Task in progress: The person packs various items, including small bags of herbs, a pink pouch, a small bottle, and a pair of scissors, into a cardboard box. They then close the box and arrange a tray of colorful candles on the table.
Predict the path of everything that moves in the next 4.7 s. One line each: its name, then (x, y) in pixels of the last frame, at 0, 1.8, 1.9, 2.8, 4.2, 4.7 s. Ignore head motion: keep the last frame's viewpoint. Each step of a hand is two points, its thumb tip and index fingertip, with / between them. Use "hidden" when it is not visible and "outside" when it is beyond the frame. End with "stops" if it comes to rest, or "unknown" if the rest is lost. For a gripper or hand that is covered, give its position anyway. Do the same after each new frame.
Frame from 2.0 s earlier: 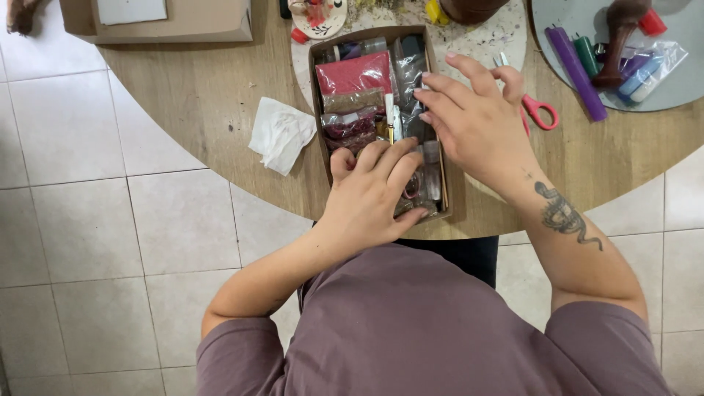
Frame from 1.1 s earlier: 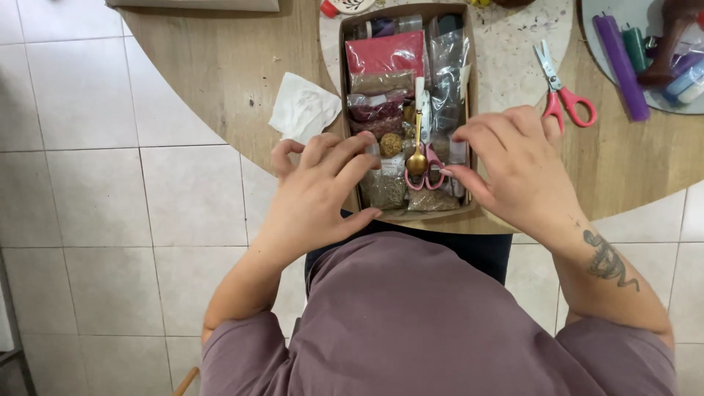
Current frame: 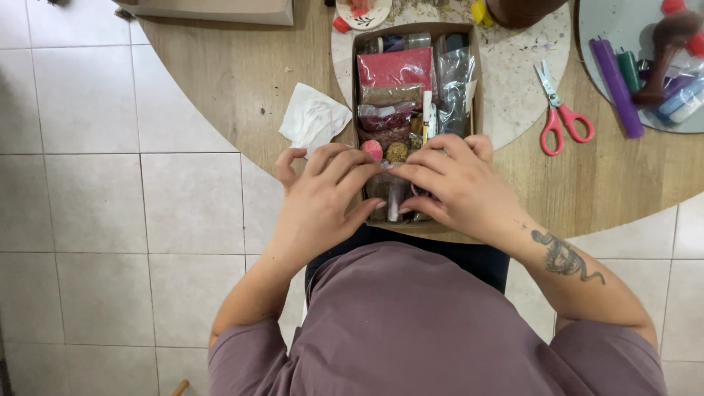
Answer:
right hand: (401, 205)/(397, 168) (561, 123)/(537, 117) (561, 122)/(537, 117) (444, 124)/(446, 77) (482, 98)/(501, 73) (486, 104)/(514, 42)

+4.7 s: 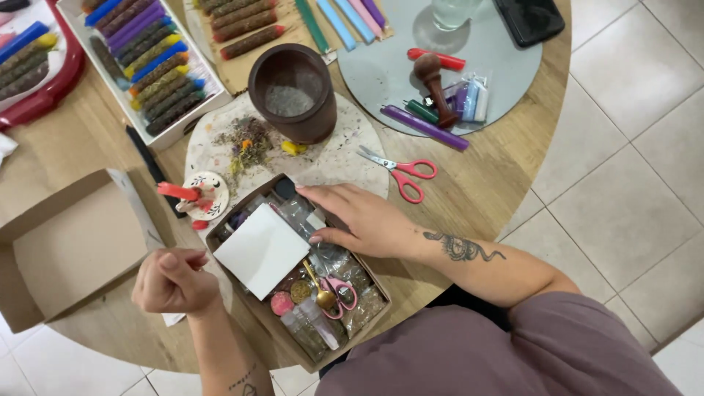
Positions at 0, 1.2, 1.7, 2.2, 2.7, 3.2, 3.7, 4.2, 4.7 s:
white cardboard box lid: (72, 249) (72, 249) (72, 249) (72, 249) (72, 249) outside (168, 266) (301, 253) (300, 262)
left hand: (169, 259)/(206, 261) (192, 235)/(218, 250) (185, 240)/(209, 259) (179, 243)/(204, 264) (127, 279)/(155, 275) outside outside/(51, 361) (241, 318)/(240, 318) (256, 315)/(265, 327)
right hand: (311, 241)/(298, 188) (300, 247)/(280, 198) (299, 249)/(277, 201) (299, 250)/(278, 202) (298, 253)/(278, 203) (299, 256)/(285, 205) (337, 246)/(309, 192) (334, 257)/(325, 220) (316, 268)/(310, 225)

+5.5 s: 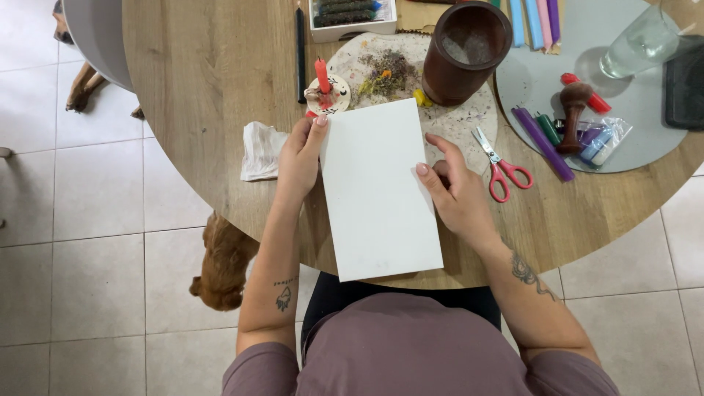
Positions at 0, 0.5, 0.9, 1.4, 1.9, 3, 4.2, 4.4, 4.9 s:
open cardboard box of herb packets: hidden hidden hidden hidden hidden (195, 203) (198, 53) stops
white cardboard box lid: (381, 190) (381, 196) (380, 196) (380, 189) (383, 192) (243, 181) (184, 54) stops
left hand: (322, 121)/(327, 131) (340, 137)/(322, 114) (380, 174)/(364, 131) (423, 302)/(437, 242) (344, 236)/(315, 196) (193, 230)/(219, 201) (112, 33)/(81, 16) (186, 46)/(191, 72) (417, 199)/(391, 197)
right hand: (422, 168)/(428, 140) (406, 173)/(421, 123) (370, 210)/(376, 151) (462, 229)/(459, 216) (425, 242)/(432, 202) (387, 235)/(370, 201) (424, 210)/(420, 196) (434, 196)/(433, 196) (407, 119)/(406, 99)

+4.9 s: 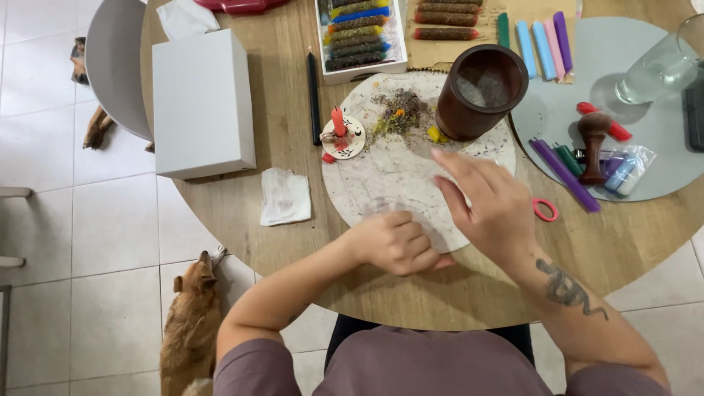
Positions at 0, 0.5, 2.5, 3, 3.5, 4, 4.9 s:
round speckled white placemat: (418, 163) (418, 163) (410, 153) (391, 134) (352, 101) (352, 124) (341, 137)
white tray of colorful candles: (360, 35) (349, 33) (580, 174) (569, 232) (537, 246) (449, 242) (416, 200)
left hand: (448, 253)/(419, 249) (423, 240)/(405, 234) (441, 225)/(420, 161) (413, 198)/(399, 140) (379, 147)/(359, 98) (360, 149)/(355, 127) (362, 210)/(407, 200)
right hand: (432, 173)/(432, 156) (392, 45)/(400, 37) outside/(698, 200) (673, 261)/(662, 254) (629, 273)/(619, 264) (521, 240)/(511, 232) (411, 208)/(413, 166)

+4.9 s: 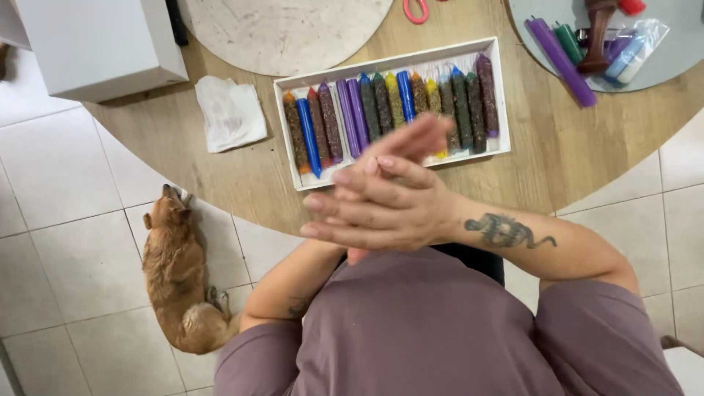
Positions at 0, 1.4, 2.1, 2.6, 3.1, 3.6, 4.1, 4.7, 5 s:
light blue herb-coated candle: hidden (388, 171) (382, 175) (377, 176) (337, 38) (342, 54) stops
left hand: (331, 134)/(386, 116) (380, 182)/(364, 171) (377, 189)/(360, 174) (382, 184)/(366, 170) (335, 43)/(325, 36) (422, 159)/(417, 97) (426, 163)/(421, 97) (479, 199)/(468, 200) (333, 164)/(328, 161)
right hand: (392, 128)/(393, 71) (547, 34)/(536, 42) (511, 60)/(506, 58) (518, 49)/(512, 54) (520, 44)/(513, 52) (522, 45)/(516, 50) (519, 51)/(512, 56) (499, 80)/(483, 72) (518, 72)/(493, 63)

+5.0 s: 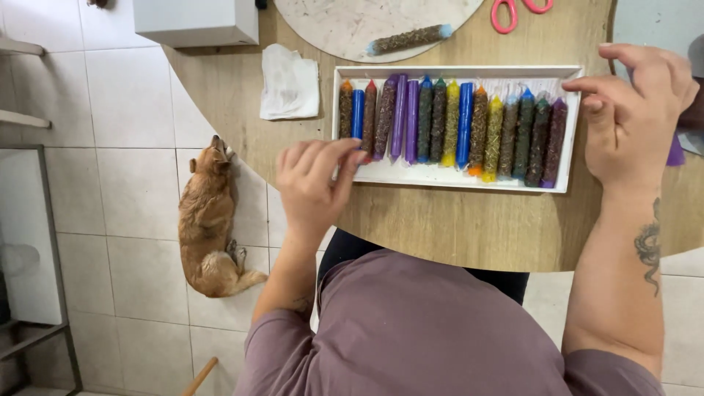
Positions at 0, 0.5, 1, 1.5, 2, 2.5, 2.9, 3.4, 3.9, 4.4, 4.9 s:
plain blue candle: (357, 119) (357, 119) (343, 109) (355, 91) (521, 18) (494, 4) outside stops
orange herb-coated candle: (345, 112) (345, 112) (345, 112) (345, 112) (344, 105) (355, 114) (334, 117) (454, 81) (375, 126) (361, 106) (357, 95)
red herb-coated candle: (368, 119) (368, 119) (368, 119) (368, 119) (368, 119) (368, 119) (368, 119) (363, 112) (346, 98) (345, 111) (344, 97)
left hand: (365, 153)/(360, 148) (312, 134)/(314, 130) (290, 142)/(291, 138) (323, 148)/(315, 128) (347, 145)/(336, 115) (340, 145)/(337, 108) (338, 131)/(315, 107) (370, 179)/(362, 122) (349, 144)/(348, 119) (318, 139)/(333, 102) (359, 139)/(366, 110)
right hand: (593, 99)/(568, 81) (403, 153)/(388, 150) (340, 147)/(343, 157) (368, 112)/(361, 110) outside unknown

